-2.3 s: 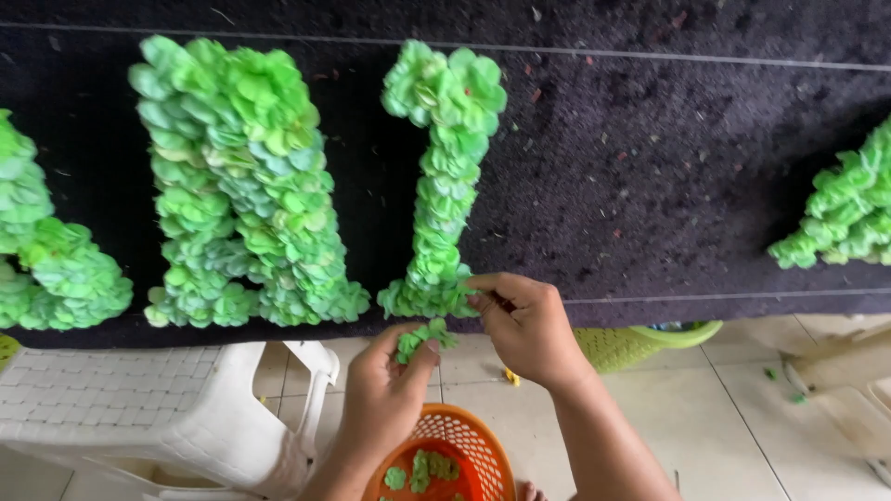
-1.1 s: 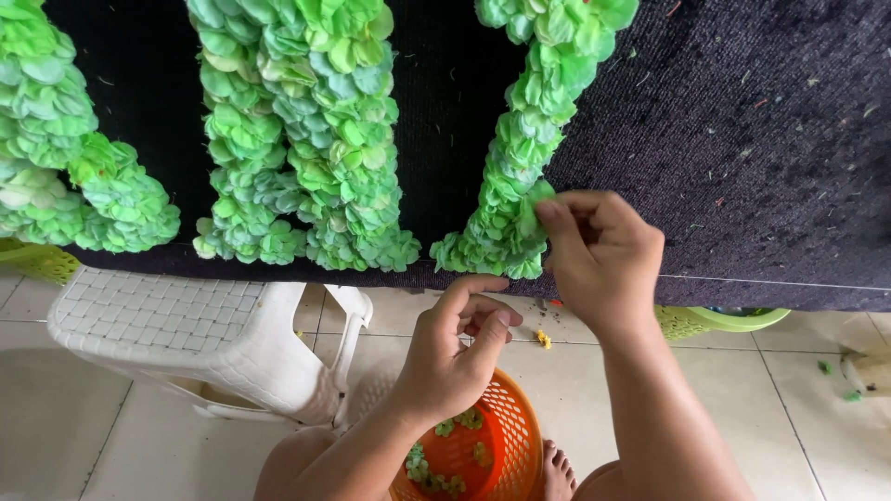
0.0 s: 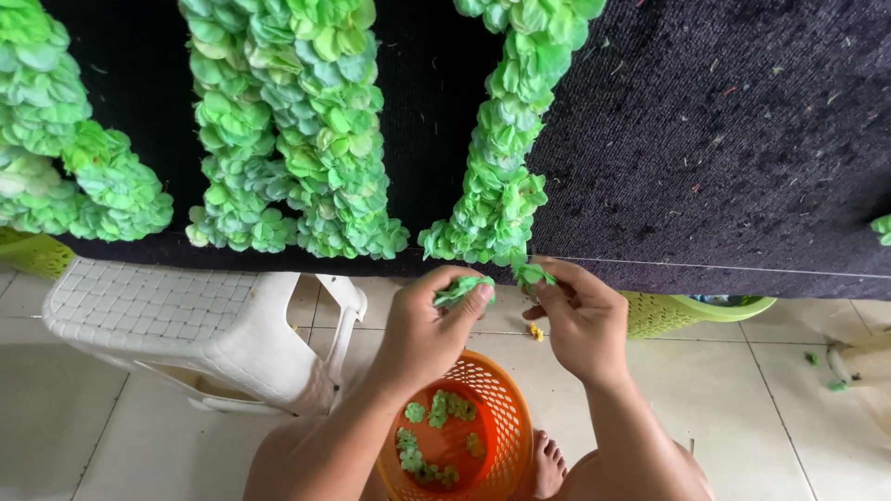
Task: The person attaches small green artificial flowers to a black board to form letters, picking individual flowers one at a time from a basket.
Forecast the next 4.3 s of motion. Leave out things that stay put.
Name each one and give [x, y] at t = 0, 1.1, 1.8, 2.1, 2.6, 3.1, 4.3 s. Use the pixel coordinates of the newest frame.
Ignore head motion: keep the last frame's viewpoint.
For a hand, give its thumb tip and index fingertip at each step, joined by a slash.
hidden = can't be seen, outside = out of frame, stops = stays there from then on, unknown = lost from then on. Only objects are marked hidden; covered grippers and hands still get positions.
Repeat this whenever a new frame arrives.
small bunch of green flowers: hidden hidden hidden hidden [500, 209] [448, 283] [485, 285]
pale green fabric flower: [461, 289] [488, 290] [554, 222] [546, 158] [510, 150] stops
left hand: [487, 297]/[491, 289] [500, 305]/[496, 281] [501, 301]/[497, 273] [506, 303]/[514, 294] [486, 279]/[479, 247] [471, 295]/[463, 271] [487, 259]/[494, 262]
right hand: [536, 282]/[532, 269] [538, 273]/[525, 257] [564, 220]/[561, 206] [551, 150]/[567, 172] [515, 205]/[523, 203] [495, 294]/[470, 271] [521, 269]/[530, 262]

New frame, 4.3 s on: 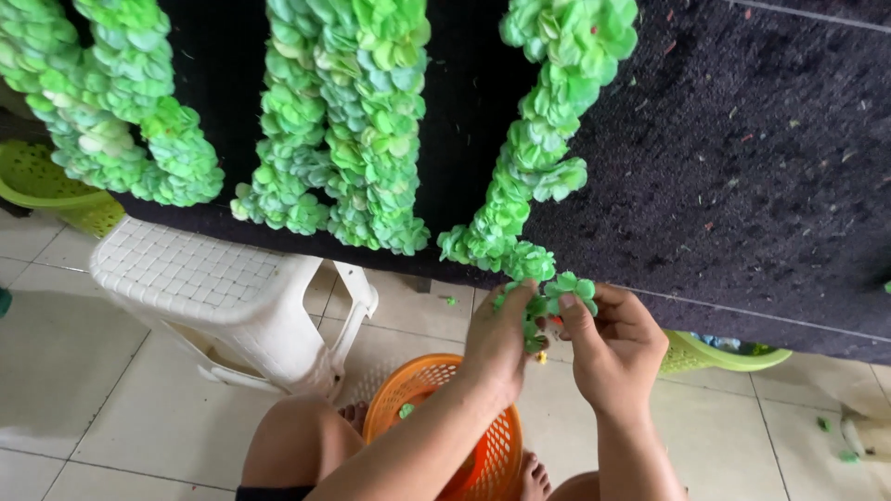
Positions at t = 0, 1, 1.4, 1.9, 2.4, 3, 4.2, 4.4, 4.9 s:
small bunch of green flowers: [526, 309] [481, 321] [467, 282] [468, 219] [465, 284] [490, 297] [485, 311] [502, 314] [499, 295]
pale green fabric flower: [561, 178] [579, 167] [534, 258] [627, 7] [603, 9] stops
small green fabric flower: hidden hidden hidden hidden [506, 273] [539, 251] stops
pale green fabric flower: hidden hidden hidden hidden hidden hidden [524, 285] [541, 268] [542, 265]
left hand: [532, 284]/[537, 287] [485, 302]/[497, 303] [492, 278]/[485, 267] [485, 222]/[475, 206] [504, 286]/[503, 291] [502, 304]/[509, 290] [517, 301]/[521, 309] [512, 325]/[524, 299] [505, 306]/[516, 298]
right hand: [567, 299]/[576, 293] [566, 182]/[591, 160] [545, 265]/[535, 258] outside/[642, 61] [511, 288]/[520, 250] [548, 243]/[570, 248] [524, 295]/[528, 283] [547, 265]/[543, 260] [555, 275]/[557, 254]

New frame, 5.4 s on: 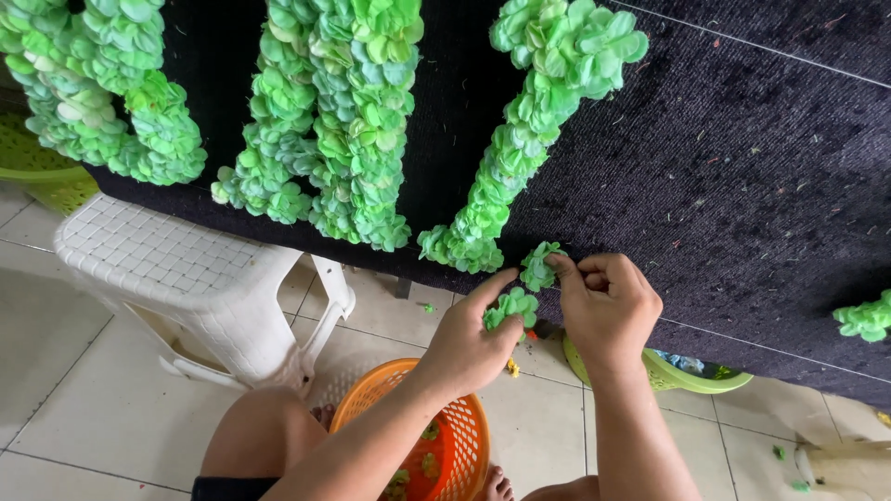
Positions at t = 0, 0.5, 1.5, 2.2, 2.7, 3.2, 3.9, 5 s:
small bunch of green flowers: [511, 309] [518, 337] [537, 322] [519, 293] [549, 216] [545, 221] [545, 221] hidden
cluster of green flowers: hidden hidden hidden hidden hidden hidden outside [519, 263]
left hand: [514, 324]/[514, 279] [534, 328]/[530, 278] [536, 329]/[532, 267] [520, 317]/[512, 262] [579, 326]/[578, 278] unknown
right hand: [562, 257]/[582, 265] [559, 265]/[553, 258] [554, 241]/[573, 243] [557, 272]/[559, 270] [558, 214]/[586, 224] [748, 237]/[721, 274] [872, 298]/[880, 298] [550, 216]/[562, 219]

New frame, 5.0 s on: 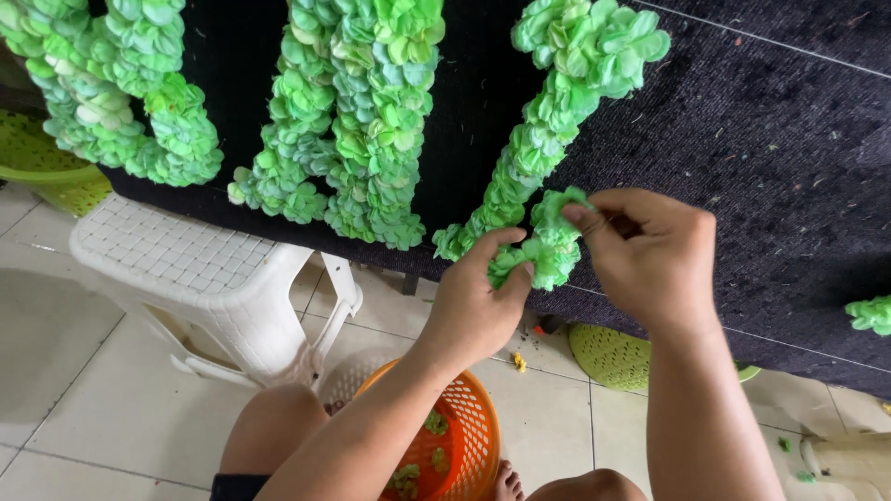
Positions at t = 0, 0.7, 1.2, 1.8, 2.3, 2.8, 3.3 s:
cluster of green flowers: [536, 250] [546, 232] [575, 200] [570, 175] [566, 157] stops
left hand: [522, 274]/[523, 243] [529, 266]/[528, 227] [527, 280]/[530, 235] [551, 280]/[563, 262] [560, 286]/[534, 294] [567, 312]/[562, 319] [562, 299]/[557, 278]
right hand: [568, 204]/[579, 207] [568, 202]/[565, 191] [571, 213]/[570, 206] [588, 179]/[583, 175] outside/[844, 276] unknown

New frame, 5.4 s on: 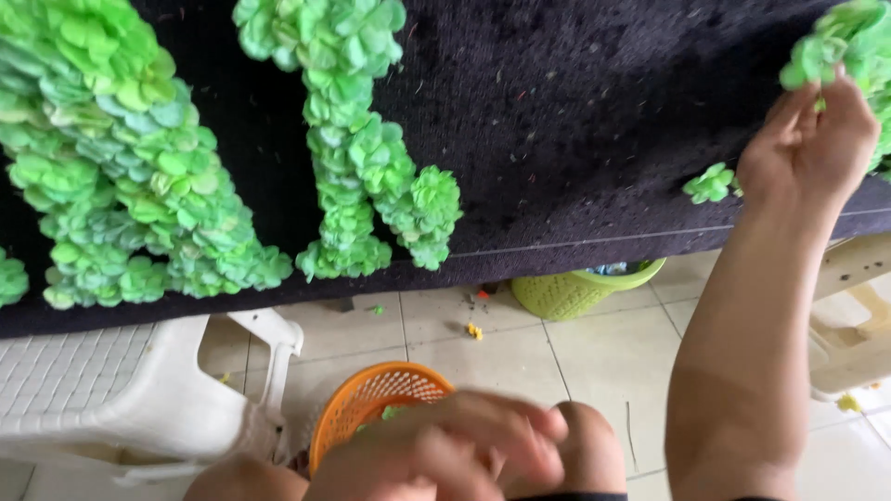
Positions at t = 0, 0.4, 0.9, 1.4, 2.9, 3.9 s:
cluster of green flowers: [833, 49] [427, 273] [399, 224] [418, 155] [414, 127] [414, 127]
left hand: [440, 447]/[488, 467] [412, 266]/[418, 252] [412, 243]/[407, 221] [452, 269]/[436, 180] [403, 479]/[358, 469] [448, 206]/[414, 117]
right hand: [827, 73]/[831, 58] [469, 251]/[458, 233] [452, 188]/[465, 179] [438, 154]/[463, 155] [697, 189]/[708, 178] [868, 18]/[844, 18]

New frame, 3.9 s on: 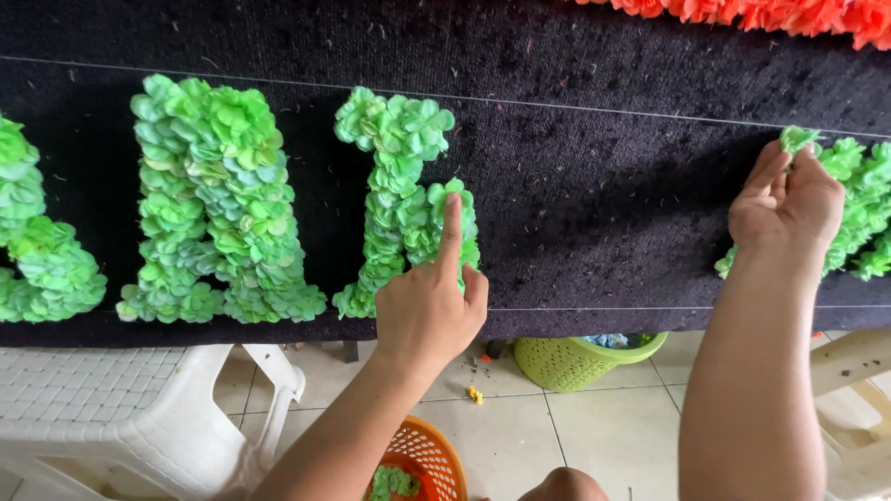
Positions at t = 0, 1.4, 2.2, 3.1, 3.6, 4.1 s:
yellowish green fabric flower: [798, 141] [471, 227] [446, 182] stops
bluish green fabric flower: hidden hidden hidden [744, 277] [754, 269] [529, 329]
left hand: [467, 271]/[447, 197] [410, 289]/[410, 300] [444, 271]/[430, 221] [463, 257]/[465, 177] [513, 364]/[502, 321] [493, 376]/[494, 328]
right hand: [815, 154]/[798, 151] [479, 224]/[476, 222] [437, 169]/[470, 168] [584, 176]/[573, 194] [770, 271]/[752, 272] [557, 340]/[555, 320]

